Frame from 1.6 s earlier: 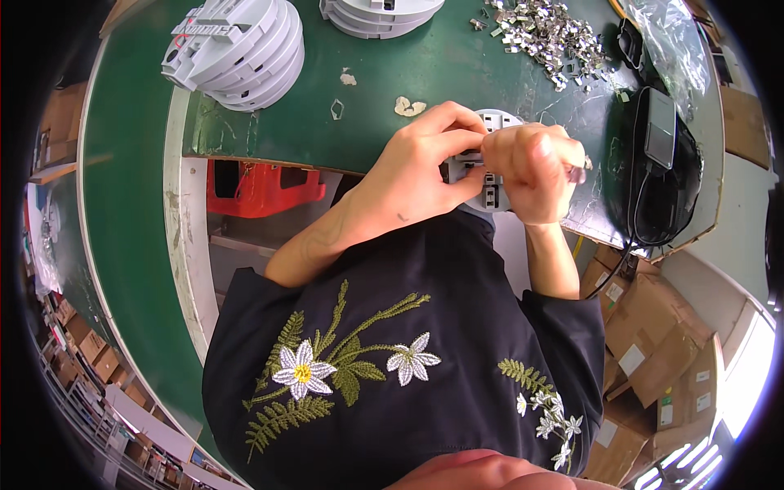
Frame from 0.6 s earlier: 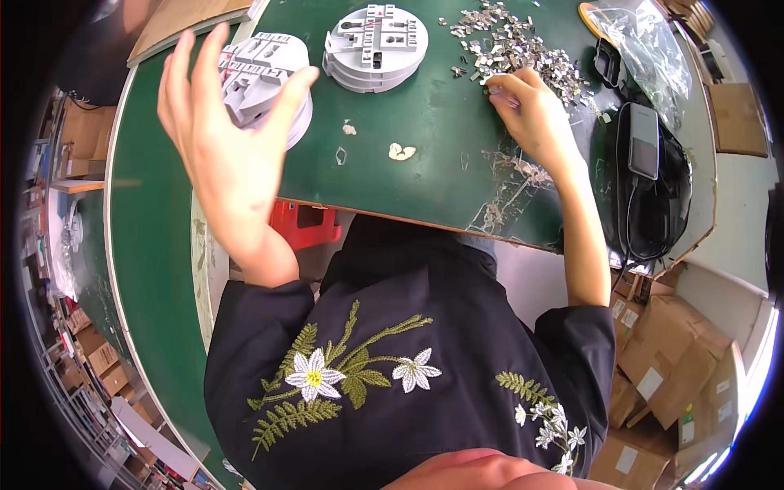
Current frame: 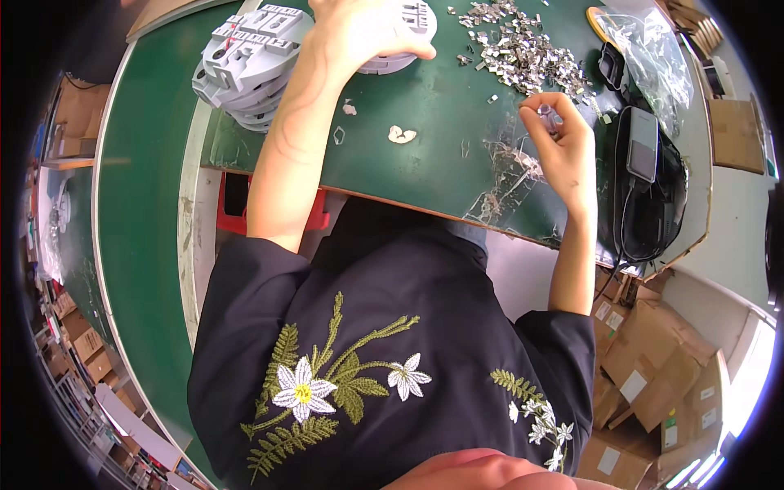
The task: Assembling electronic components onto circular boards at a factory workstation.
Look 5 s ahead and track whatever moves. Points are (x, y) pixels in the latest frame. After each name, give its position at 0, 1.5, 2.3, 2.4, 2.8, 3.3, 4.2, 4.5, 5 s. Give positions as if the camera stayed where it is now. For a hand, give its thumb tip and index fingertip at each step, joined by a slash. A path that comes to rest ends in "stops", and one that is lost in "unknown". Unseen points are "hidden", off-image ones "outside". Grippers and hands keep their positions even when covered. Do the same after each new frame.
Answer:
round grey plastic base: (392, 24) (483, 180) (481, 179) (481, 178) (481, 170) (478, 170) (474, 171) (482, 172) (488, 172)
yellow-handled screwdriver: (550, 119) (541, 204) (529, 202) (530, 202) (525, 180) (511, 175) (492, 172) (527, 172) (606, 176)
left hand: (410, 51)/(372, 0) (476, 187)/(485, 177) (477, 189)/(486, 178) (484, 180)/(490, 171) (475, 175)/(481, 166) (471, 175)/(476, 166) (468, 173)/(477, 160) (477, 167)/(490, 159) (477, 164)/(490, 162)
right hand: (520, 124)/(518, 110) (505, 202)/(508, 196) (501, 199)/(503, 193) (505, 196)/(505, 188) (510, 177)/(507, 171) (507, 178)/(502, 168) (503, 178)/(498, 164) (526, 165)/(523, 156) (607, 153)/(587, 194)

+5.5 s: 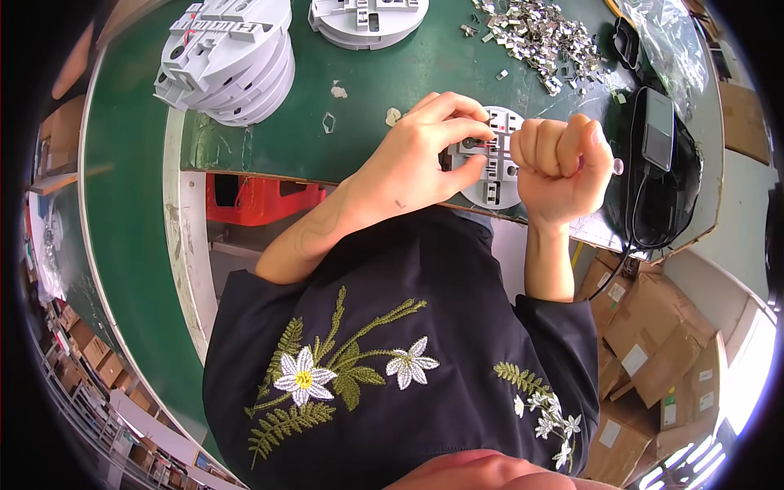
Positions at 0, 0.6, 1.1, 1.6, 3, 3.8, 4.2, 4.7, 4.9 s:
yellow-handled screwdriver: (573, 163) (581, 158) (530, 83) (563, 133) (556, 133) (529, 141) (510, 155) (509, 160) (529, 153)
left hand: (473, 159)/(491, 141) (475, 162)/(490, 141) (489, 174)/(496, 155) (490, 144)/(494, 134) (491, 142)/(493, 132) (485, 143)/(491, 134) stops
right hand: (591, 124)/(569, 174) (578, 127)/(577, 170) (515, 77)/(506, 67) (533, 131)/(522, 119) (520, 138)/(513, 133) (509, 145)/(509, 136) (510, 156)/(501, 141) (511, 160)/(498, 143) (521, 148)/(512, 137)

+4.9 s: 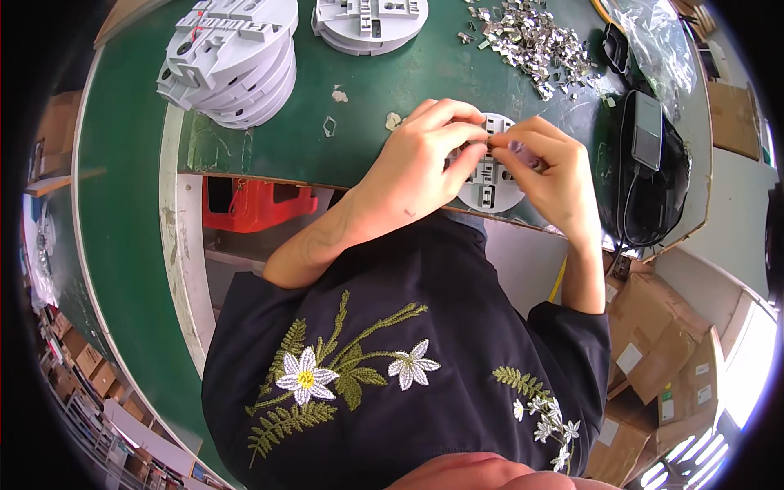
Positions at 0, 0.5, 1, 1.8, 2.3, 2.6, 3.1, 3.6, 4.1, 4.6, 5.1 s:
round grey plastic base: (489, 163) (494, 160) (491, 161) (488, 166) (373, 110) (224, 163) (121, 211) (112, 290) stops
round grey plastic base: (370, 16) (370, 16) (370, 16) (370, 16) (370, 16) (370, 16) (370, 16) (370, 16) (366, 5) (460, 116) (473, 162)
yellow-handled screwdriver: (524, 154) (602, 138) (570, 129) (544, 129) (625, 170) (575, 149) (565, 157) (556, 159) (551, 134) (546, 114) (542, 98)
left hand: (477, 149)/(488, 139) (481, 144)/(492, 143) (489, 191)/(496, 121) (484, 208)/(497, 120) (307, 131)/(371, 83) (164, 176)/(236, 117) (133, 194)/(109, 217) (263, 57)/outside (299, 59)/outside (440, 171)/(453, 98) (448, 206)/(479, 145)
right hand: (517, 150)/(508, 139) (614, 91)/(601, 143) (607, 87)/(572, 141) (576, 83)/(542, 148) (668, 165)/(643, 196) (606, 121)/(596, 164) (579, 114)/(575, 159) (524, 115)/(524, 103) (371, 48)/outside (503, 123)/(529, 72) (520, 94)/(517, 83)

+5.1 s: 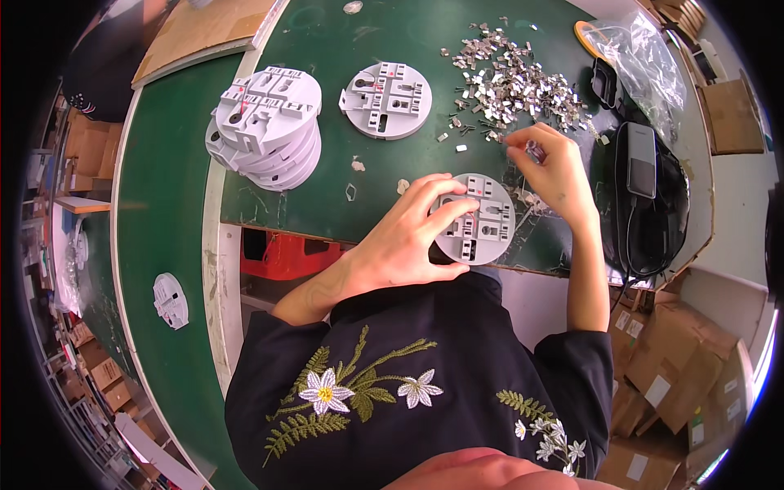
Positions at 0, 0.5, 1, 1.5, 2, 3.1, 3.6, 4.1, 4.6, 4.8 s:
yellow-handled screwdriver: (535, 152) (554, 166) (545, 236) (539, 255) (528, 251) (506, 231) (484, 223) (581, 215) (553, 217) (536, 219)
left hand: (457, 259)/(478, 204) (470, 251)/(484, 199) (478, 236)/(489, 217) (479, 229)/(483, 223) (480, 228)/(482, 222) (465, 214)/(468, 207) (466, 213)/(470, 205) (471, 215)/(480, 212) (462, 222)/(470, 214) (460, 227)/(473, 213)
right hand: (515, 151)/(513, 140) (524, 169)/(522, 162) (503, 225)/(504, 212) (497, 239)/(500, 232) (497, 238)/(497, 231) (500, 229)/(490, 216) (504, 224)/(483, 208) (554, 202)/(549, 225) (564, 182)/(555, 230) (548, 181)/(535, 228)

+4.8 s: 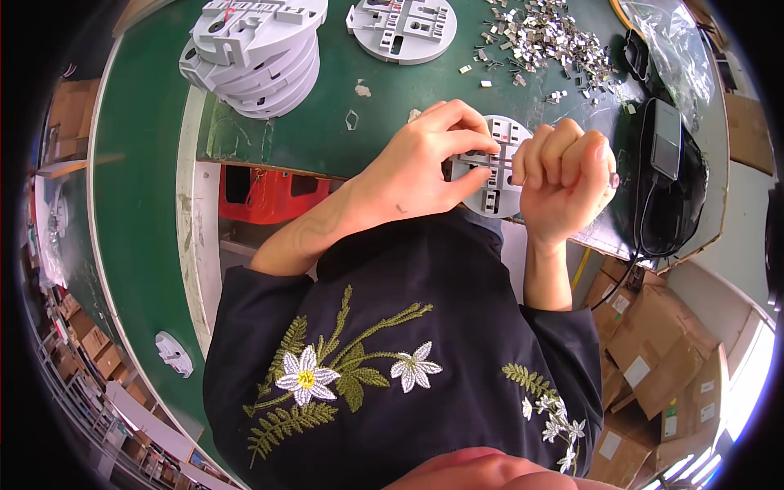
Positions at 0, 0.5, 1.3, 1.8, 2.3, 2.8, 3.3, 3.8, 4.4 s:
round grey plastic base: (492, 167) (492, 165) (247, 11) outside (217, 22) (219, 30) outside outside outside
round grey plastic base: (403, 24) (403, 24) (403, 24) (403, 24) (403, 24) (403, 24) (403, 24) (403, 24) (463, 143)
yellow-handled screwdriver: (573, 173) (573, 151) (632, 361) (639, 379) (653, 366) (485, 140) (391, 12) hidden hidden
left hand: (477, 171)/(494, 157) (484, 190)/(511, 135) (263, 20)/outside outside outside (190, 22)/(213, 10) outside outside (463, 168)/(479, 152)
right hand: (593, 133)/(569, 183) (574, 116)/(566, 159) (645, 379)/(651, 370) (660, 333)/(685, 307) (640, 323)/(686, 259) (448, 64)/outside outside (382, 12)/outside (492, 165)/(517, 76)

